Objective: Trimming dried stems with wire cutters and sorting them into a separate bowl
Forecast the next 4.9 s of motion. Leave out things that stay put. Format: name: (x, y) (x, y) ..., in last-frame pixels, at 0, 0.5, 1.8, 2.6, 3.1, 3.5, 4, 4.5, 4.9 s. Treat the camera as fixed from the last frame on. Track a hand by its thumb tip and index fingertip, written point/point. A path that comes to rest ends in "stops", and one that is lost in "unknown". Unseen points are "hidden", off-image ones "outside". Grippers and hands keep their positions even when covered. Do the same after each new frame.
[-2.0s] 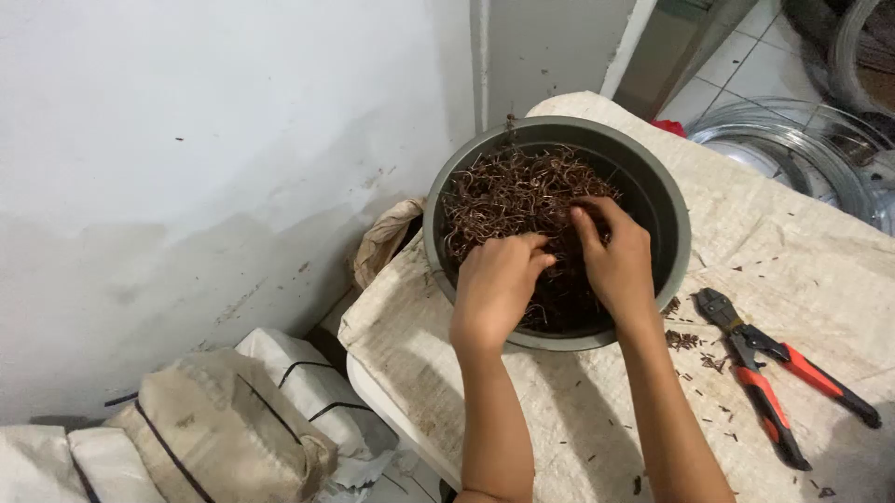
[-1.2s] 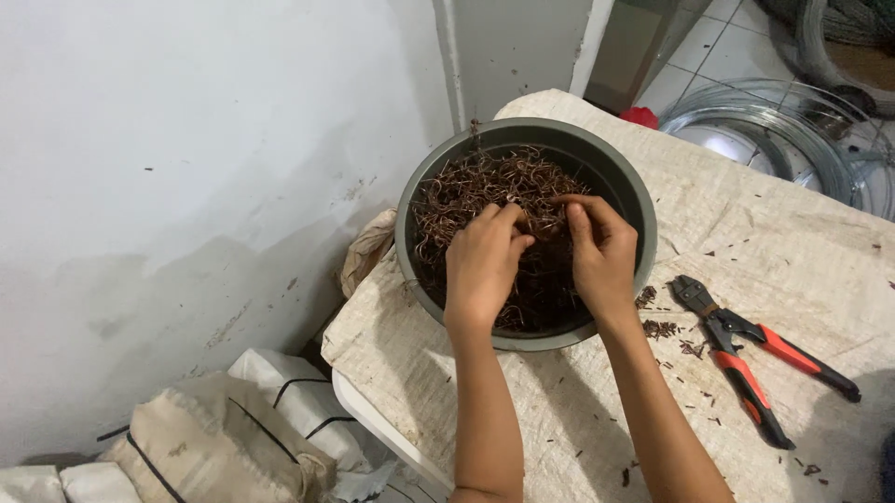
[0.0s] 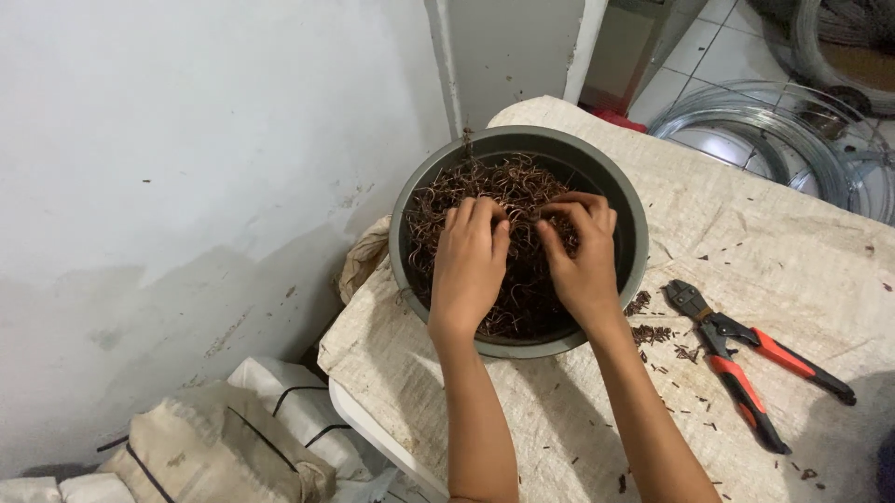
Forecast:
thin bent brown stem: (523, 214) (632, 217) (818, 329) (821, 323) (811, 322) (810, 328) (813, 335) (807, 334) (803, 331)
left hand: (502, 223)/(506, 225) (618, 221)/(615, 222) (809, 334)/(806, 321) (807, 318)/(801, 312) (799, 318)/(794, 312) (798, 329)/(793, 321) (798, 334)/(795, 327) (799, 334)/(785, 329) (794, 332)/(786, 329)
right hand: (537, 223)/(542, 210) (642, 223)/(650, 211) (809, 339)/(829, 339) (815, 339)/(829, 334) (811, 337)/(827, 330) (812, 338)/(823, 339) (823, 341)/(825, 342) (823, 342)/(819, 341) (816, 341)/(814, 339)

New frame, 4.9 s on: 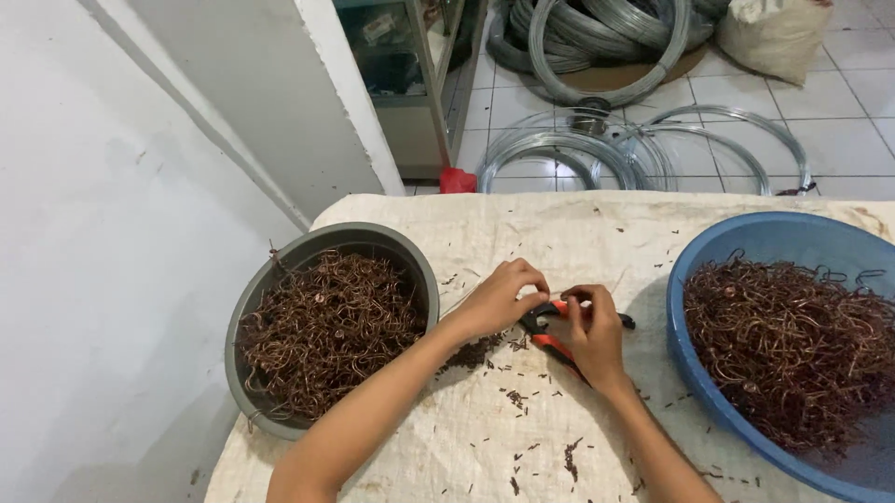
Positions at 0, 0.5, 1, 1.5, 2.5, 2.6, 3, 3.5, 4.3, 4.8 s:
left hand: (545, 300)/(544, 299) (545, 314)/(545, 314) (549, 318)/(545, 315) (550, 318)/(546, 314) (549, 322)/(546, 315) (549, 325)/(546, 316) (549, 321)/(547, 316) (549, 318)/(546, 315) (556, 325)/(551, 325) (556, 329)/(552, 328)
right hand: (572, 297)/(571, 296) (571, 301)/(570, 299) (568, 301)/(569, 299) (566, 301)/(567, 300) (565, 302)/(563, 302) (562, 304)/(562, 303) (563, 306)/(561, 302) (563, 303)/(564, 301) (566, 300)/(559, 305) (563, 305)/(559, 310)

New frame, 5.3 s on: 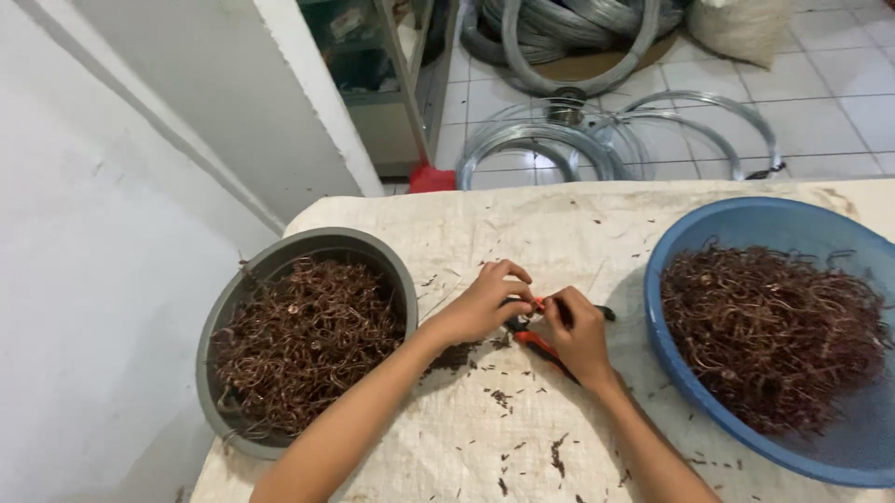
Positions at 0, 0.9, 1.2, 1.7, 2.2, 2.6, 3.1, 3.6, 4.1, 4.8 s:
orange and black wire cutters: (534, 321) (534, 321) (534, 321) (536, 318) (533, 271) (549, 282) (547, 287) stops
thin bent brown stem: (537, 303) (536, 307) (519, 327) (500, 322) (494, 280) (500, 281) (481, 271) (484, 272) stops
left hand: (531, 311)/(527, 309) (527, 325)/(528, 320) (516, 329)/(514, 331) (495, 318)/(496, 322) (477, 291)/(488, 290) (486, 291)/(494, 297) (471, 292)/(479, 297) (476, 284)/(482, 288) stops
right hand: (545, 299)/(546, 308) (542, 301)/(546, 296) (542, 359)/(571, 307) (539, 367)/(551, 292) (542, 310)/(544, 296) (547, 320)/(550, 319) (558, 320)/(576, 276) (564, 320)/(578, 272) (565, 323)/(578, 275) (565, 321)/(576, 303)

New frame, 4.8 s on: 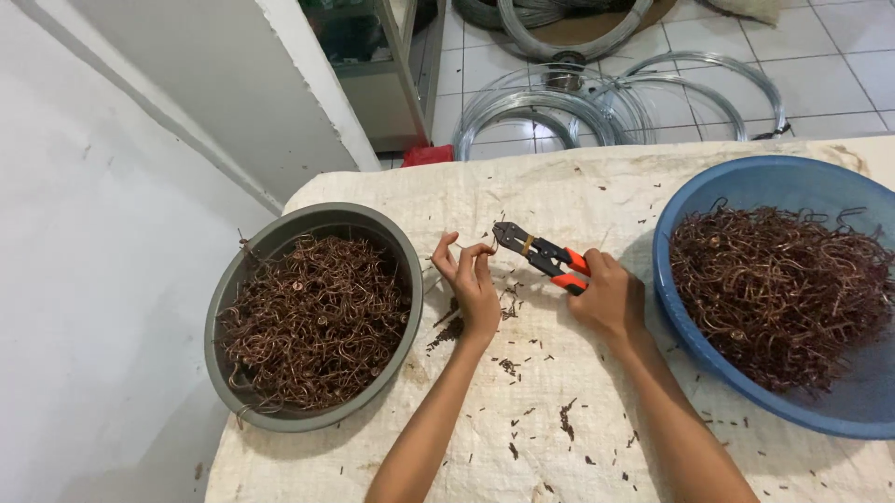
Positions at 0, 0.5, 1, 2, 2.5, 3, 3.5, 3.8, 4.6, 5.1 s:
orange and black wire cutters: (555, 261) (557, 277) (565, 286) stops
thin bent brown stem: (495, 240) (509, 253) (582, 268) hidden hidden hidden hidden hidden hidden hidden
thin bent brown stem: hidden hidden hidden hidden hidden hidden hidden (334, 284) (454, 263) (538, 267)
left hand: (484, 251)/(490, 256) (509, 262)/(505, 265) (577, 271)/(573, 268) (354, 286)/(345, 275) (334, 308)/(338, 298) (349, 323)/(346, 304) (321, 291)/(324, 290) (318, 286)/(324, 288) (442, 260)/(435, 261) (530, 287)/(525, 277)
right hand: (571, 288)/(581, 270) (550, 312)/(586, 273) (582, 278)/(589, 265) (415, 295)/(415, 280) (356, 317)/(368, 297) (364, 302)/(366, 292) (354, 294)/(351, 274) (354, 298)/(348, 285) (469, 254)/(466, 247) (557, 259)/(550, 255)

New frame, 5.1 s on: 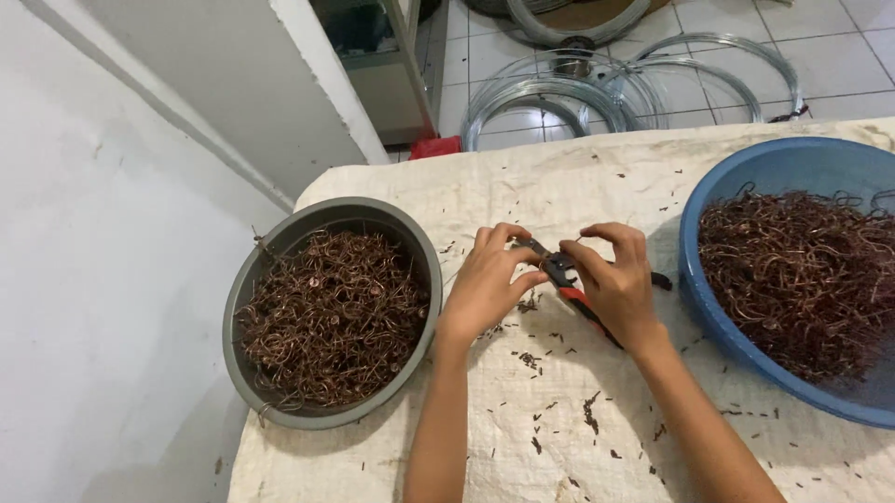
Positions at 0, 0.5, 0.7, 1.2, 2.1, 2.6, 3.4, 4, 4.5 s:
orange and black wire cutters: (576, 279) (576, 279) (576, 279) (576, 279) (576, 279) (576, 279) (576, 279) (577, 279) (581, 250)
thin bent brown stem: (552, 258) (563, 258) (563, 254) (570, 262) (578, 271) (568, 254) (554, 280) (551, 274) (535, 236)
left hand: (544, 279)/(539, 268) (547, 273)/(539, 271) (548, 273)/(542, 270) (557, 275)/(549, 276) (579, 286)/(571, 278) (563, 271)/(552, 270) (553, 287)/(545, 278) (549, 282)/(543, 280) (537, 258)/(531, 257)
right hand: (571, 250)/(564, 245) (580, 260)/(582, 231) (583, 272)/(592, 247) (584, 275)/(591, 257) (591, 277)/(592, 256) (596, 280)/(591, 257) (595, 281)/(593, 258) (575, 324)/(608, 263) (592, 283)/(600, 276)

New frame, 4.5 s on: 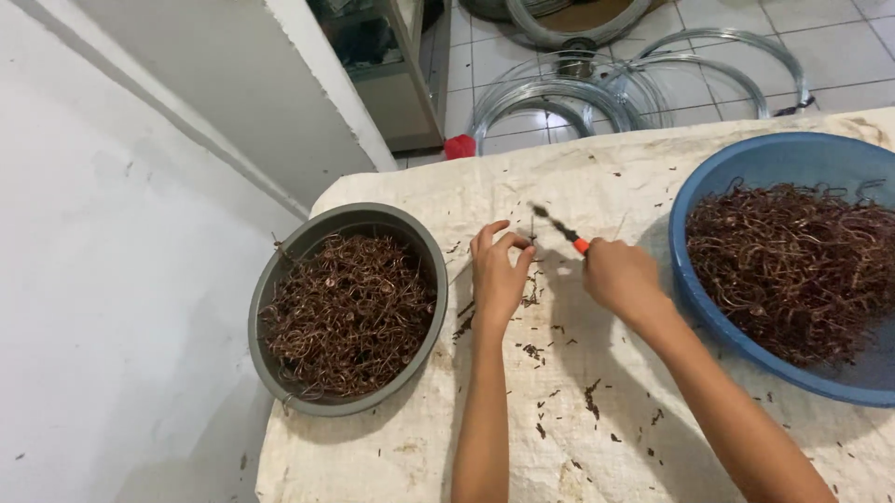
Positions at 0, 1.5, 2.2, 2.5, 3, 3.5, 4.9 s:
orange and black wire cutters: (579, 245) (565, 263) (568, 278) (569, 266) (571, 277) stops
thin bent brown stem: (533, 232) (504, 240) (504, 256) (501, 248) (521, 241) hidden hidden
left hand: (534, 253)/(529, 251) (504, 255)/(497, 253) (505, 269)/(495, 268) (504, 264)/(491, 265) (525, 252)/(511, 259) (605, 270)/(594, 245) (385, 270)/(376, 269)
right hand: (590, 274)/(597, 268) (572, 293)/(590, 243) (587, 301)/(591, 284) (579, 297)/(598, 258) (535, 285)/(532, 260) (752, 236)/(800, 201) (410, 301)/(400, 284)

